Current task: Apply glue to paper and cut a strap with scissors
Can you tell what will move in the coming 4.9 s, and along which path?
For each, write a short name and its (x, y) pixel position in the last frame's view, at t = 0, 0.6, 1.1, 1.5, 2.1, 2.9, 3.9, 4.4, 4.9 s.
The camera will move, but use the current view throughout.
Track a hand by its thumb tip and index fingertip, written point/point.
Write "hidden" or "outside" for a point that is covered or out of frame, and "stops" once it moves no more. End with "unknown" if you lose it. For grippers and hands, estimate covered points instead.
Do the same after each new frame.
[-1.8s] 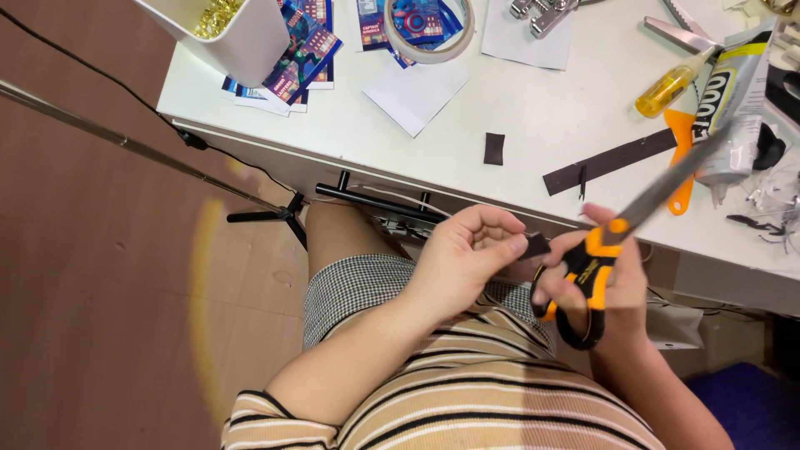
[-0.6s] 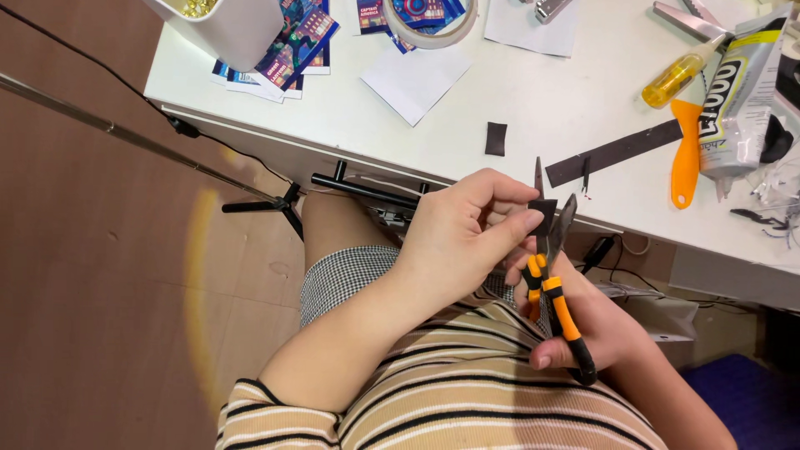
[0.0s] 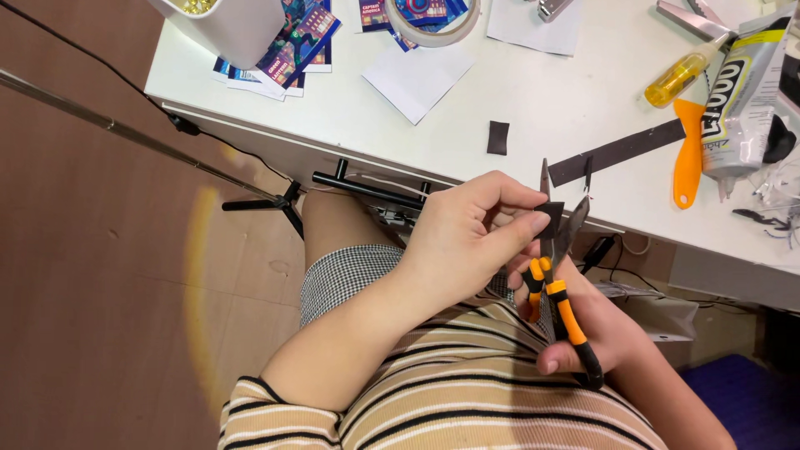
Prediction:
orange and black scissors: (551, 260) (560, 259) (568, 256) (570, 252) (581, 227) (668, 208) (556, 253) (560, 253) (560, 262)
small black strap piece: (549, 219) (563, 225) (571, 225) (578, 224) (593, 194) hidden (561, 217) (562, 218) (564, 226)
left hand: (541, 221)/(544, 207) (554, 227)/(553, 217) (564, 225)/(558, 217) (571, 222)/(562, 213) (589, 191)/(587, 178) (559, 243)/(556, 224) (548, 222)/(551, 197) (549, 223)/(555, 201) (549, 233)/(556, 210)
right hand: (548, 368)/(525, 318) (526, 324)/(521, 301) (528, 308)/(529, 298) (527, 295)/(532, 288) (539, 270)/(552, 242) (571, 249)/(643, 190) (544, 363)/(529, 298) (527, 342)/(524, 310) (533, 352)/(520, 270)

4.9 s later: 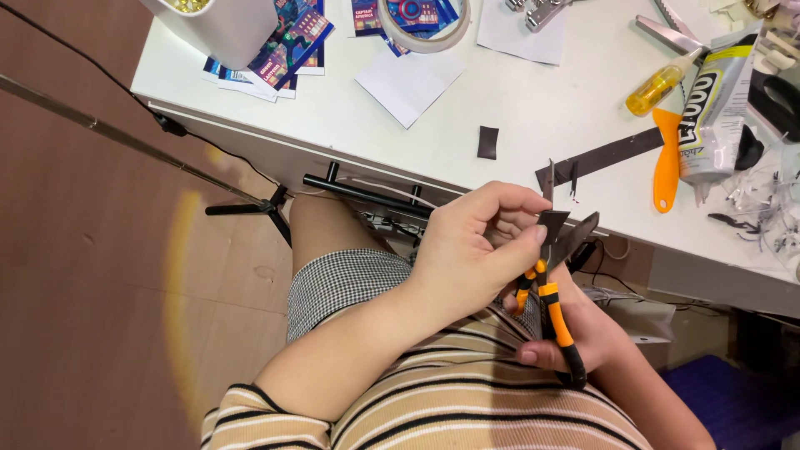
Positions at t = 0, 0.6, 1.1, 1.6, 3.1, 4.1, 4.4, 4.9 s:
orange and black scissors: (548, 262) (550, 266) (552, 264) (557, 259) (637, 191) (619, 136) (650, 144) (672, 134)
small black strap piece: (552, 226) (559, 231) (562, 228) (568, 230) (551, 202) (465, 165) (481, 144) (473, 143)
long black strap: (600, 156) (600, 156) (600, 156) (600, 156) (600, 156) (600, 156) (626, 144) (650, 136)
left hand: (538, 233)/(545, 211) (544, 239)/(552, 217) (546, 234)/(555, 211) (553, 237)/(560, 214) (543, 211)/(545, 185) (459, 178)/(459, 156) (483, 158)/(483, 135) (464, 161)/(471, 147)
right hand: (523, 351)/(509, 272) (529, 357)/(512, 265) (516, 338)/(513, 307) (519, 313)/(512, 305) (606, 258)/(648, 172) (580, 182)/(575, 153) (571, 161)/(562, 157) (547, 142)/(547, 131)

